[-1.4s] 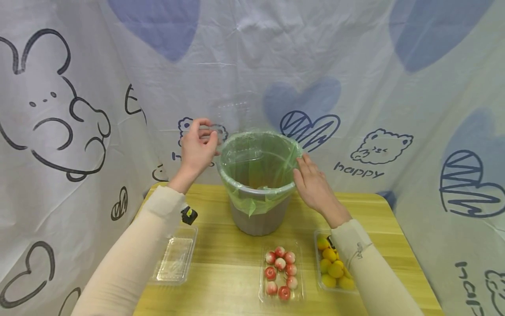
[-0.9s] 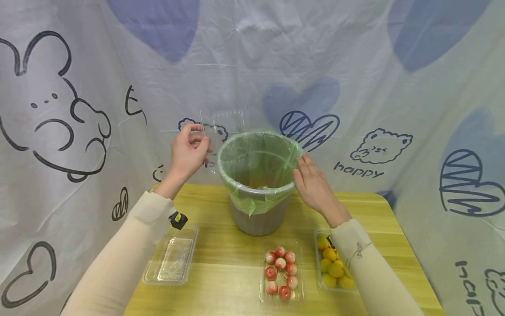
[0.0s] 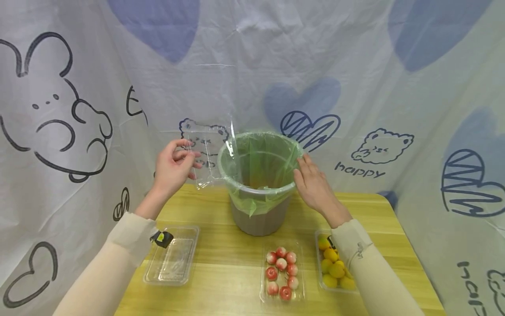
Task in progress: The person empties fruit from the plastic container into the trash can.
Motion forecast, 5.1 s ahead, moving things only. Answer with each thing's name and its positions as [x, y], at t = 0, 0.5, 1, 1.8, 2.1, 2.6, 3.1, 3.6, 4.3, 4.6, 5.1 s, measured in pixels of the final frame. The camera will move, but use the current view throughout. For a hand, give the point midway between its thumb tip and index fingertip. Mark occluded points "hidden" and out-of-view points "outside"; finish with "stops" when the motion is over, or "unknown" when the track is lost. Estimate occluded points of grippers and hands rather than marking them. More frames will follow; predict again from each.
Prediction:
clear plastic container: [211, 157] [206, 168] [202, 182] [203, 206] [205, 216] [213, 233] [220, 249] [223, 262] [224, 267] stops
left hand: [195, 150] [189, 160] [186, 172] [187, 196] [188, 206] [197, 222] [203, 235] [207, 244] stops

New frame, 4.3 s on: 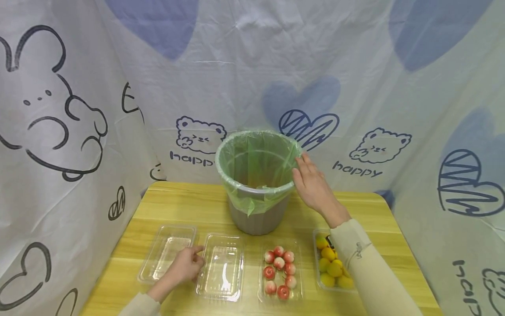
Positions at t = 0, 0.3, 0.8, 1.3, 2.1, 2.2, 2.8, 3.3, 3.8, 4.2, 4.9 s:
clear plastic container: [279, 270] [279, 270] [279, 270] [279, 270] [279, 270] [279, 270] [279, 270] [281, 271] [282, 273] [277, 270] [272, 259]
bunch of small red and white peaches: [279, 270] [279, 270] [279, 270] [279, 270] [279, 270] [279, 270] [279, 270] [281, 271] [282, 273] [278, 270] [271, 258]
left hand: [205, 249] [204, 250] [204, 247] [208, 238] [246, 251] [249, 252] [257, 254] [260, 257] [262, 259] [257, 256] [250, 244]

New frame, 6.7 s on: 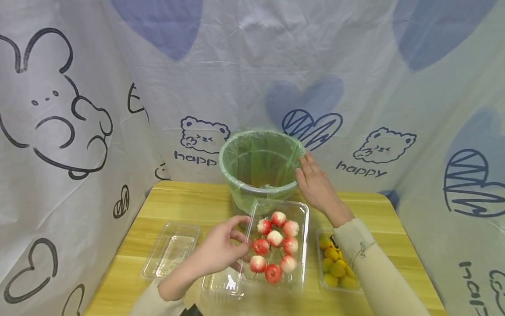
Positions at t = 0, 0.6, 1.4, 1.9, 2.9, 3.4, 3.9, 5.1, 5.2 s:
clear plastic container: [275, 245] [270, 213] [259, 167] [255, 142] [257, 134] [256, 133] [255, 132] stops
bunch of small red and white peaches: [275, 246] [271, 217] [259, 171] [255, 146] [257, 139] [255, 141] [256, 138] stops
left hand: [249, 229] [243, 203] [235, 166] [232, 146] [237, 139] [236, 137] stops

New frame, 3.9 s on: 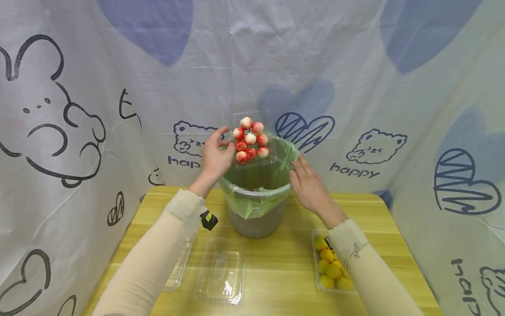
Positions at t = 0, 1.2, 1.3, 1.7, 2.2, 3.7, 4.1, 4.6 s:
bunch of small red and white peaches: [250, 141] [249, 138] [249, 139] [250, 138] [251, 147] [249, 152] [242, 149] [242, 171]

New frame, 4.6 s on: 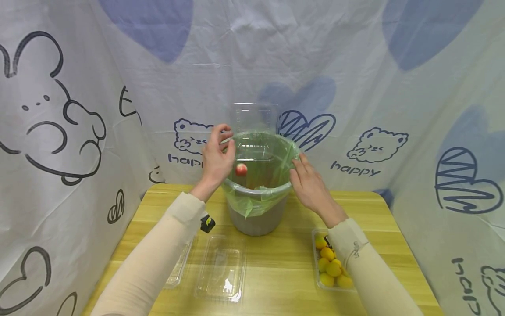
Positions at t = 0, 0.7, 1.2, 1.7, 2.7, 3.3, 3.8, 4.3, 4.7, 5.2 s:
clear plastic container: [256, 133] [256, 134] [257, 147] [260, 160] [268, 189] [274, 218] [278, 239] [277, 255] [275, 262] [275, 272]
left hand: [232, 136] [233, 139] [233, 147] [236, 161] [246, 186] [252, 211] [251, 228] [253, 245] [254, 253] [255, 262]

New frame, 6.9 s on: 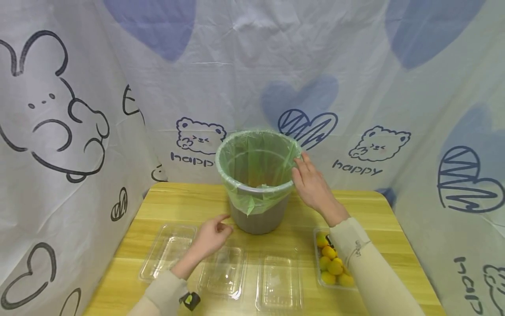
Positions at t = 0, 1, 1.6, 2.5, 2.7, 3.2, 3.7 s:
left hand: [230, 217] [224, 150] stops

